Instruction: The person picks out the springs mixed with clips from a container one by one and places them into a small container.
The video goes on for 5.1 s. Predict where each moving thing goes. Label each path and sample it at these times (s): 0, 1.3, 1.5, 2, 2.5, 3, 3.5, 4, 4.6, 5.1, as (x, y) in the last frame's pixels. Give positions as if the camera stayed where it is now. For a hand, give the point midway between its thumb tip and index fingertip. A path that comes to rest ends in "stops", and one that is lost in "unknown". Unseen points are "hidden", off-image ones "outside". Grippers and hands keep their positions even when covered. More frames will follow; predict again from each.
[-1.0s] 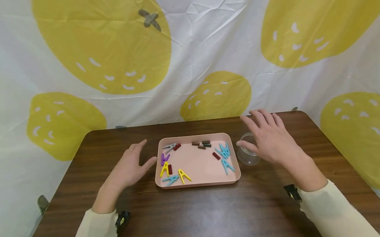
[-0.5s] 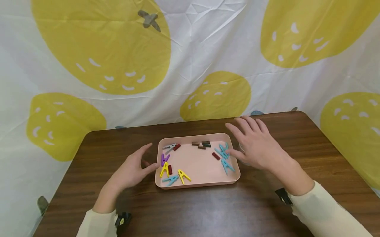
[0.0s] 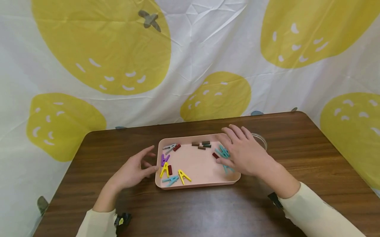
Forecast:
dark red spring: (216, 156) (214, 156) (213, 157) (211, 159) (211, 159) (211, 159) (211, 159) (212, 154) (225, 144) (238, 141)
right hand: (217, 146) (214, 150) (214, 151) (212, 154) (211, 153) (211, 153) (211, 153) (213, 148) (227, 142) (239, 141)

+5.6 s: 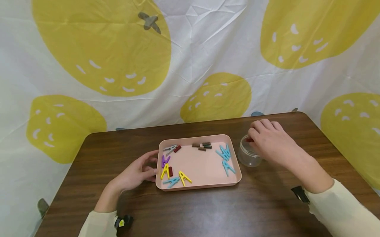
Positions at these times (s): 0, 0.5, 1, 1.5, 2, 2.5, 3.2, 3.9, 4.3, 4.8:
dark red spring: (249, 140) (252, 144) (255, 148) (258, 152) stops
brown spring: (202, 149) (202, 149) (202, 149) (202, 149) (202, 149) (201, 149) (202, 155) stops
right hand: (249, 140) (242, 139) (219, 144) (206, 148) (204, 150) stops

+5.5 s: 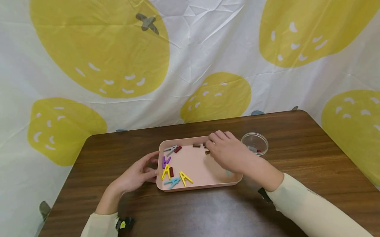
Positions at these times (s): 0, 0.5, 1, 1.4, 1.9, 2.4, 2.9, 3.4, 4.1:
brown spring: (208, 153) (220, 146) (239, 140) (248, 139) (246, 146) hidden hidden hidden hidden
right hand: (210, 149) (222, 144) (240, 140) (248, 139) (248, 137) (223, 141) (209, 144) stops

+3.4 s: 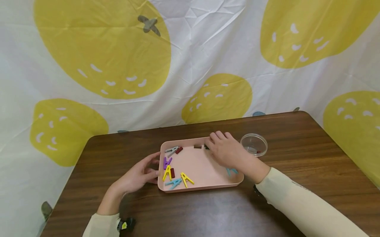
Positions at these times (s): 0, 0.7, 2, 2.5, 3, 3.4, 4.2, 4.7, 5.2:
dark green spring: (207, 148) (207, 148) (209, 156) (208, 157) (206, 154) (211, 149) (239, 139) (248, 137) (252, 149)
right hand: (209, 146) (208, 147) (208, 150) (207, 150) (208, 148) (213, 147) (239, 139) (248, 138) (252, 139)

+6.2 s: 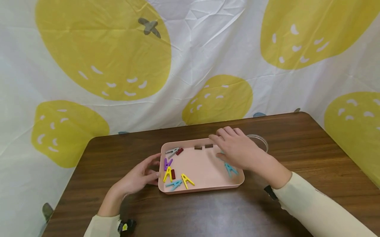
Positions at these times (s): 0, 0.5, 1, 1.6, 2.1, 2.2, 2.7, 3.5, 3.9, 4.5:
brown spring: (209, 146) (209, 146) (209, 146) (208, 147) (212, 153) (213, 155) (211, 155) (208, 154) (210, 153) (226, 145)
right hand: (214, 146) (210, 150) (209, 151) (209, 151) (212, 150) (212, 149) (210, 150) (208, 149) (212, 149) (228, 145)

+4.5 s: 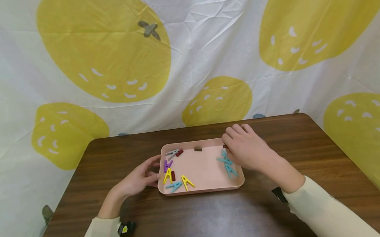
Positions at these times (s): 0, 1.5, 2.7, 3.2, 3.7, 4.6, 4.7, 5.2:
brown spring: (198, 149) (198, 149) (197, 149) (198, 154) (198, 160) (199, 158) (200, 157) (211, 150)
right hand: (228, 146) (229, 141) (199, 155) (199, 156) (201, 158) (202, 153) (204, 153) (215, 149)

